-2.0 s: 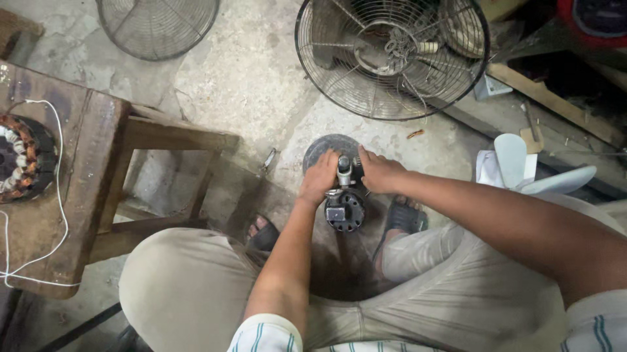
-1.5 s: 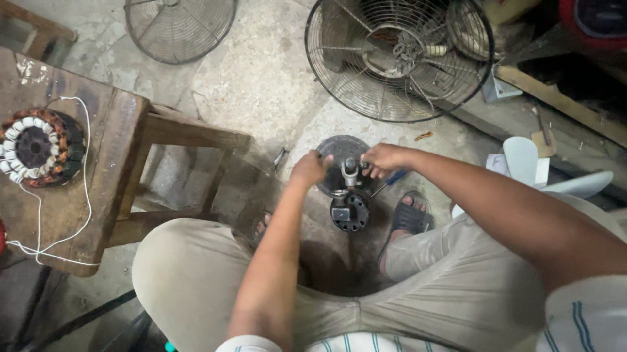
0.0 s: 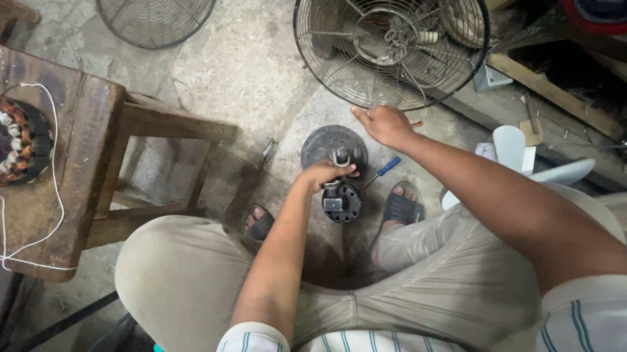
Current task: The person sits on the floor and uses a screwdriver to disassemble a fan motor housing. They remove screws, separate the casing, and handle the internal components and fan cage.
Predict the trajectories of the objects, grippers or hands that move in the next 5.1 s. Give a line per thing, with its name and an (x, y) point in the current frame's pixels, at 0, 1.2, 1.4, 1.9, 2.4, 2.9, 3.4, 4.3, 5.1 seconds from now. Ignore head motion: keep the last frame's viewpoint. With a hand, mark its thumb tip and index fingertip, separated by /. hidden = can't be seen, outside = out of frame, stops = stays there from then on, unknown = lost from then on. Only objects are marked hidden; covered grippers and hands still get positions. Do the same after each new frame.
right hand: (355, 112)/(372, 130) (355, 125)/(361, 133) (351, 140)/(357, 149) (354, 145)/(352, 152) (380, 158)/(374, 153) (422, 149)/(419, 144) (473, 89)/(486, 77) (463, 65)/(469, 50) (485, 115)/(491, 123)

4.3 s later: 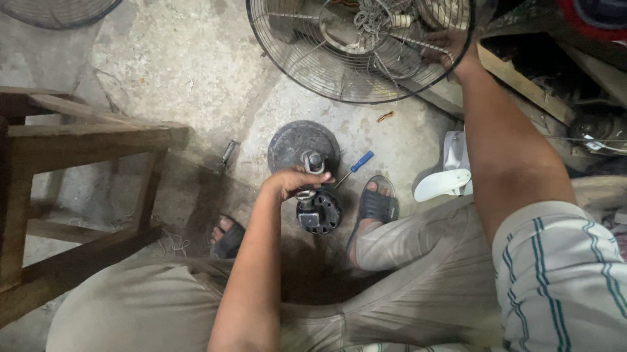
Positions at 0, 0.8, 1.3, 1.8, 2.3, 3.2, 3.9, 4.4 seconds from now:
black fan motor housing: (317, 210) (314, 212) (316, 214) (314, 207) (314, 200) (303, 216) (304, 214) (309, 174)
left hand: (328, 178)/(330, 184) (325, 178)/(324, 183) (288, 167)/(308, 178) (268, 163)/(293, 180) (267, 161)/(290, 180) (260, 171)/(279, 187) (279, 172)/(263, 165) (261, 149)/(288, 180)
right hand: (424, 56)/(429, 40) (445, 108)/(450, 115) (339, 245)/(319, 187) (326, 223)/(313, 179) (326, 227)/(333, 185) (307, 243)/(311, 200) (309, 236)/(319, 196) (309, 143)/(314, 154)

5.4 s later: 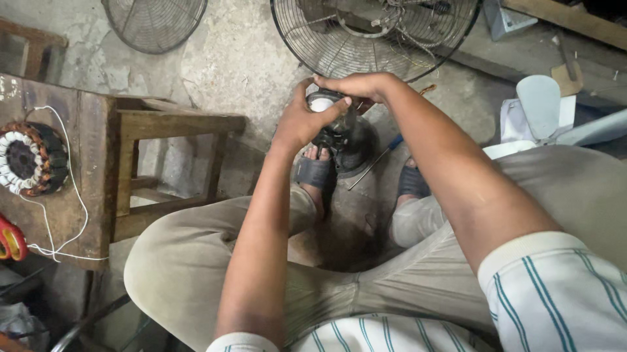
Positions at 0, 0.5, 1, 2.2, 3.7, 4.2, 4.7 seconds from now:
black fan motor housing: (330, 111) (331, 114) (332, 115) (331, 113) (345, 111) (350, 120) (339, 118)
left hand: (346, 105)/(309, 79) (345, 105)/(306, 83) (346, 105)/(305, 81) (309, 91)/(298, 100) (286, 155)/(289, 116) (305, 143)/(308, 110) (305, 148)/(307, 117)
right hand: (315, 78)/(328, 109) (317, 81)/(333, 107) (317, 81)/(325, 106) (362, 63)/(362, 88) (372, 133)/(366, 63) (371, 151)/(341, 90) (374, 132)/(325, 99)

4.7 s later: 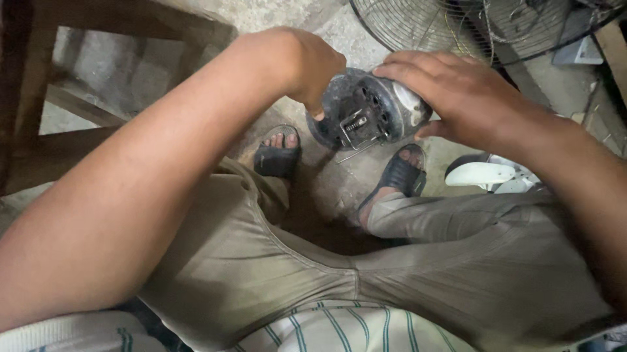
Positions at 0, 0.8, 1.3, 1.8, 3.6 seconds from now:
left hand: (312, 121)/(323, 76) (310, 129)/(334, 85) (315, 121)/(334, 79) (316, 126)/(349, 44) (323, 106)/(354, 53)
right hand: (416, 140)/(377, 74) (412, 142)/(379, 64) (406, 148)/(385, 59) (396, 140)/(415, 56) unknown

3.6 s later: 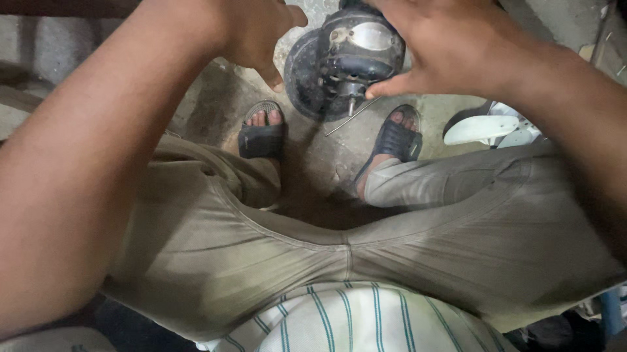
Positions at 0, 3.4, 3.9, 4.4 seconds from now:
left hand: (274, 89)/(294, 24) (269, 71)/(265, 21) unknown

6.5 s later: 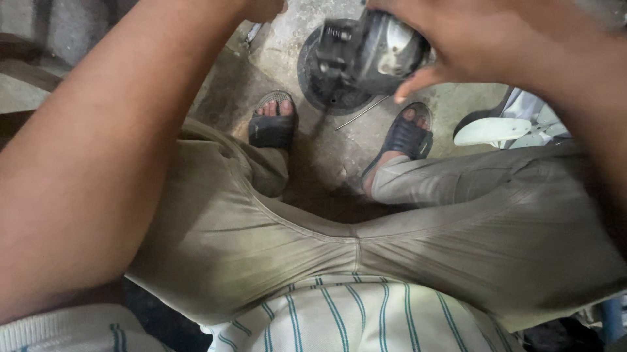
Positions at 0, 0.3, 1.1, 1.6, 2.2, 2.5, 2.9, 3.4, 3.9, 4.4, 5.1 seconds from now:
black fan motor housing: hidden (398, 46) (375, 22) (369, 58) stops
small metal tool: (253, 32) (245, 39) (233, 51) (234, 52) outside outside (548, 22) outside hidden hidden hidden

